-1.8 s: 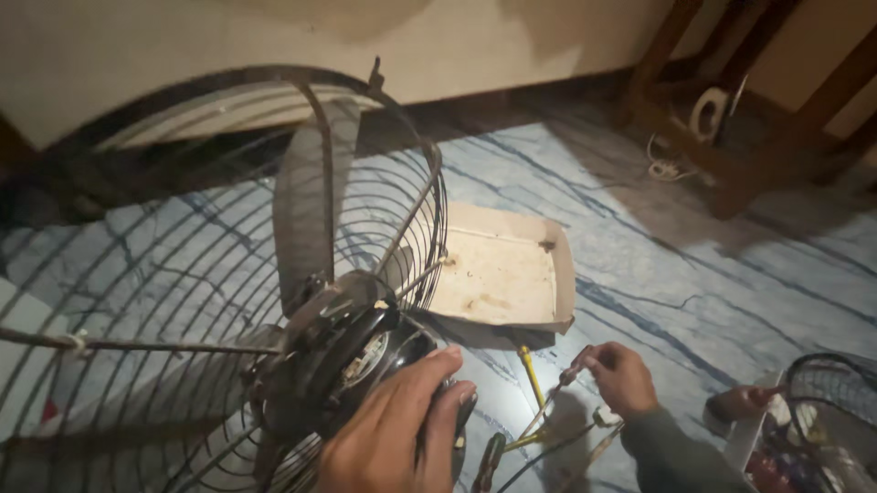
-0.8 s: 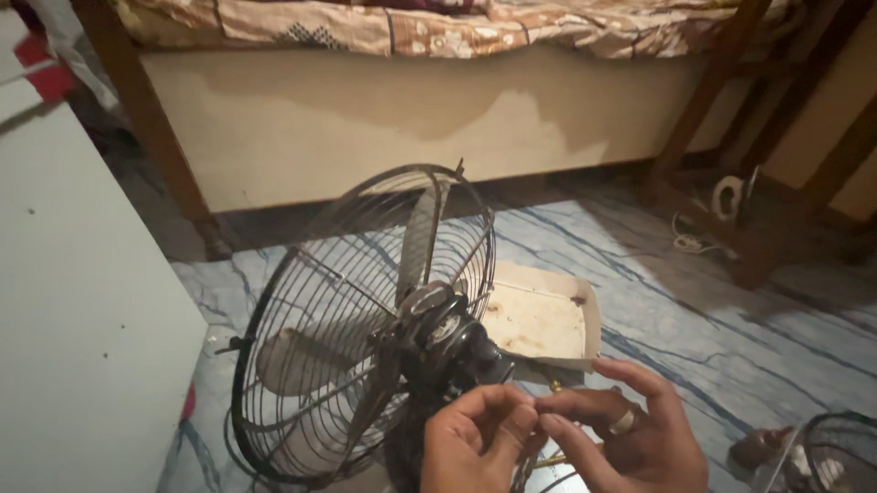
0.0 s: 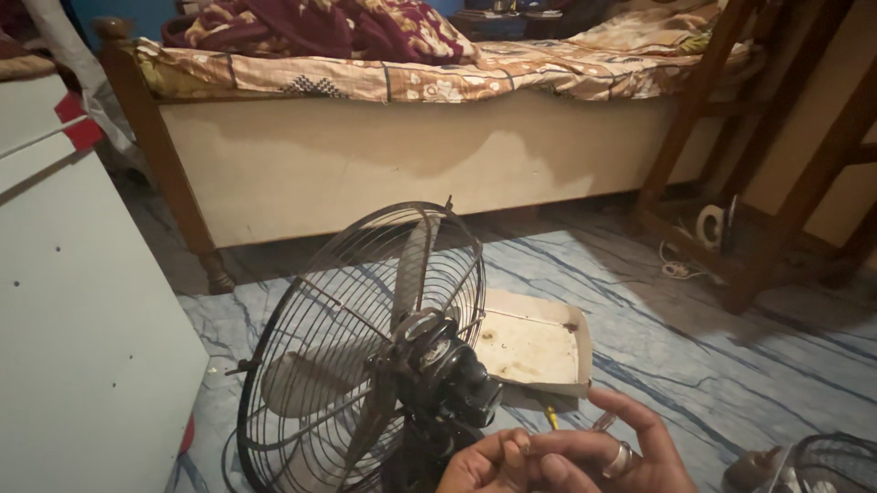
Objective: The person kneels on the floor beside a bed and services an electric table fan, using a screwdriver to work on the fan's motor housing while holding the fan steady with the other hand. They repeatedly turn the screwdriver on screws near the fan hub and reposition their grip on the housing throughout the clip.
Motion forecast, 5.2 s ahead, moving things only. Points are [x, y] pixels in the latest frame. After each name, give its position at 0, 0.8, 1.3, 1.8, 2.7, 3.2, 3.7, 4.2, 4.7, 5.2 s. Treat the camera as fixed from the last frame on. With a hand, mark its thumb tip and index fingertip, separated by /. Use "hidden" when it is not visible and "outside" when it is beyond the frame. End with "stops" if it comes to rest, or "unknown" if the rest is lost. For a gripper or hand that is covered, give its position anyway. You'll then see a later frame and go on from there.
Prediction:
small metal screw: [528, 442] [541, 453] [539, 457] [533, 455] [544, 463] [542, 470] [540, 473] [540, 476] hidden hidden
left hand: [522, 445]/[532, 452] [516, 445]/[536, 459] [530, 453]/[530, 458] [517, 445]/[534, 451] [526, 460]/[543, 454] [528, 463]/[540, 455] [526, 465]/[535, 453] [537, 465]/[541, 452] unknown
right hand: [553, 454]/[593, 400] [555, 451]/[558, 436] [551, 468]/[559, 455] [561, 462]/[569, 445] [548, 485]/[556, 467] [540, 481]/[561, 474] [543, 471]/[562, 472] [544, 480]/[547, 458] [545, 482]/[551, 467] [539, 458]/[534, 438]

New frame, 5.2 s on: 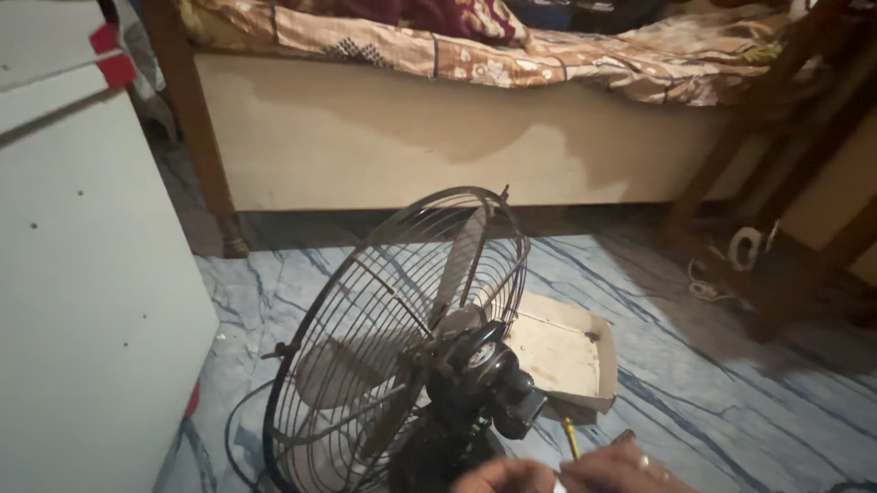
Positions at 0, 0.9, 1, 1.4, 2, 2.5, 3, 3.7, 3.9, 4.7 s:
black table fan: [411, 356] [395, 346] [392, 344] [397, 348] [395, 354] [391, 354] [401, 366] [398, 368] [399, 368] [392, 376]
green-handled screwdriver with red shaft: hidden [487, 474] [487, 474] [487, 474] [487, 474] [487, 474] [487, 474] outside outside [599, 338]
small metal screw: hidden hidden hidden [509, 408] [510, 404] [512, 401] [525, 394] hidden hidden hidden
left hand: [546, 467]/[524, 440] [478, 398]/[468, 383] [480, 389]/[478, 365] [491, 349]/[514, 310] [479, 352]/[513, 310] [468, 349]/[503, 303] [475, 354]/[498, 303] [478, 343]/[499, 305] [478, 346]/[500, 304] [493, 345]/[500, 306]
right hand: [572, 487]/[569, 465] [528, 428]/[527, 408] [524, 430]/[523, 411] [522, 428]/[518, 408] [520, 426]/[517, 404] [527, 429]/[521, 405] [538, 426]/[535, 395] outside [533, 492]/[562, 489] [603, 326]/[611, 277]

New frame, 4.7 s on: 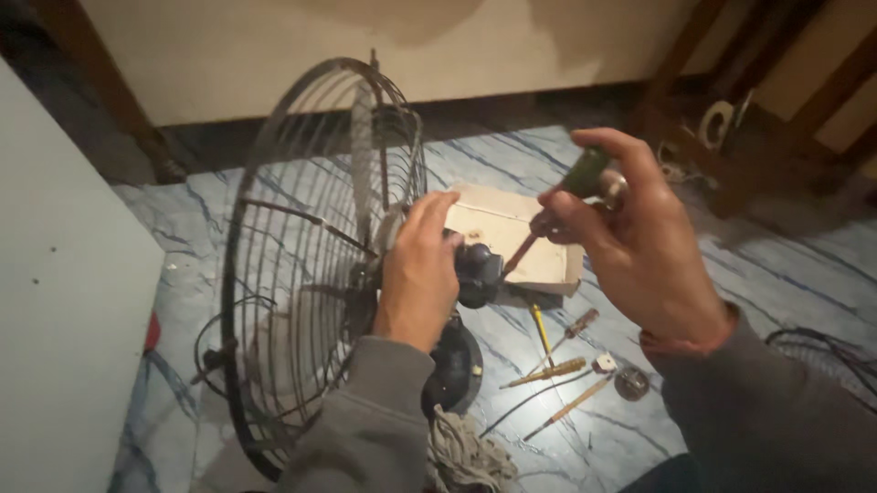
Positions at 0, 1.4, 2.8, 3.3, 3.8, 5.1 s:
green-handled screwdriver with red shaft: [555, 210] [519, 225] [507, 228] [508, 234] [503, 233] [484, 220]
right hand: [564, 202]/[574, 146] [528, 212]/[576, 176] [539, 219]/[559, 176] [539, 220]/[555, 178] [541, 217]/[554, 174] [509, 201]/[521, 173]

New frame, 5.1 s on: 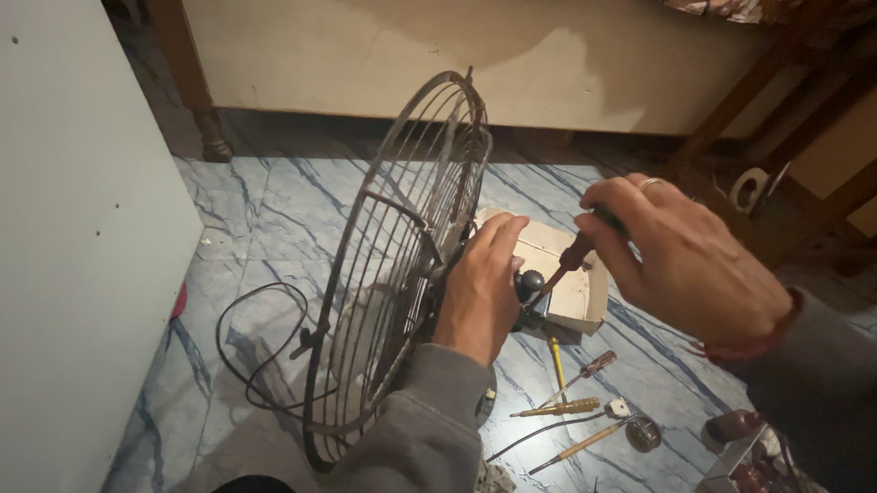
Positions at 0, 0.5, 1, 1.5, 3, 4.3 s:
right hand: [586, 235]/[597, 211] [586, 231]/[614, 226] [591, 231]/[620, 226] [585, 247]/[616, 225] [573, 255]/[616, 253] [573, 257]/[609, 233]

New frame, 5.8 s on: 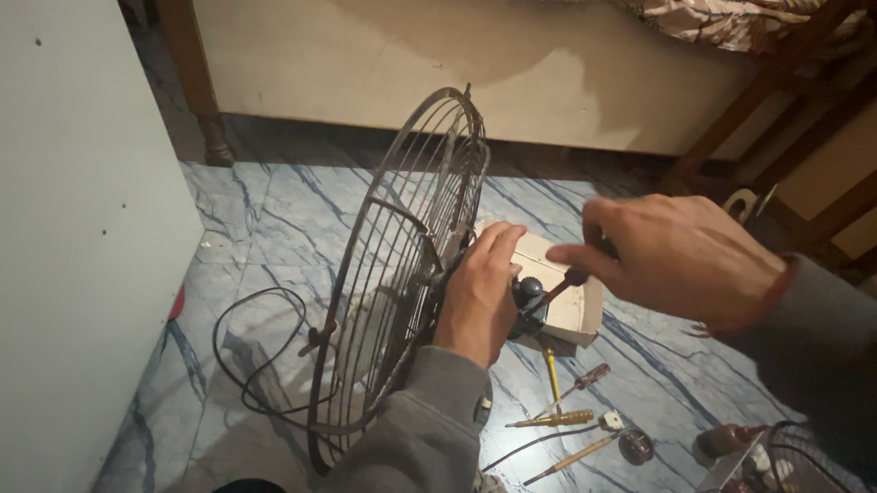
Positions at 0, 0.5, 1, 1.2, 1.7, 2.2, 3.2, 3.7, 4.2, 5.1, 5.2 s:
green-handled screwdriver with red shaft: [577, 274] [571, 280] [578, 277] [576, 272] [577, 274] [571, 275] [582, 277] [613, 263] [596, 284] [583, 290] [583, 289]
right hand: [570, 264]/[618, 257] [565, 268]/[609, 266] [571, 257]/[623, 266] [568, 277]/[601, 253] [558, 273]/[604, 254] [545, 256]/[599, 246] [572, 277]/[618, 264] [618, 280]/[619, 251] [614, 302]/[600, 274] [610, 301]/[585, 284] [613, 298]/[585, 285]

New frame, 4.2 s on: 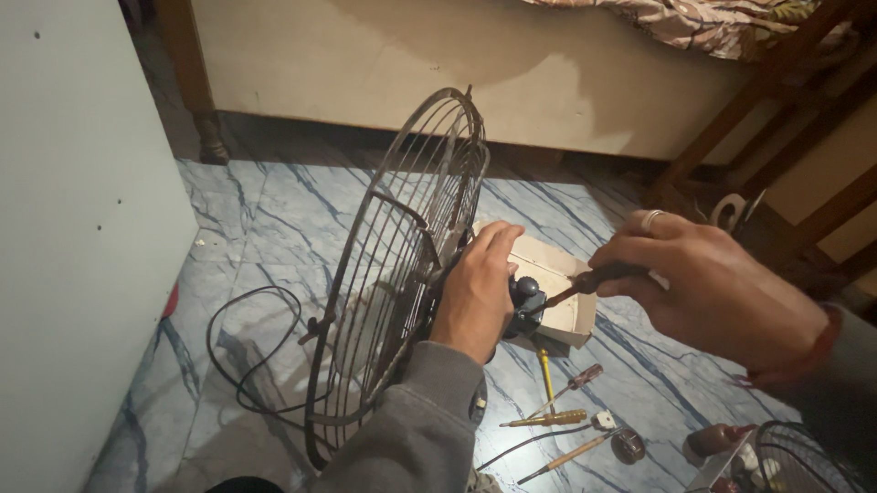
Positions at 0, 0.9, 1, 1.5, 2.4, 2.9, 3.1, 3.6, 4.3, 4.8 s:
green-handled screwdriver with red shaft: [592, 279] [579, 285] [579, 285] [559, 280] [550, 288] [545, 319] [550, 324] [555, 314] [558, 316] [620, 275]
left hand: [499, 273]/[520, 229] [505, 267]/[520, 228] [505, 267]/[519, 227] [506, 266]/[519, 228] [496, 271]/[508, 222] [508, 282]/[511, 239] [511, 288]/[511, 242] [506, 281]/[510, 240] [501, 280]/[506, 239] [480, 285]/[494, 241]
right hand: [610, 297]/[596, 270] [605, 296]/[581, 280] [608, 294]/[581, 281] [607, 274]/[553, 268] [600, 281]/[563, 267] [595, 306]/[591, 287] [599, 318]/[601, 298] [557, 322]/[585, 306] [562, 317]/[579, 314] [605, 293]/[613, 299]

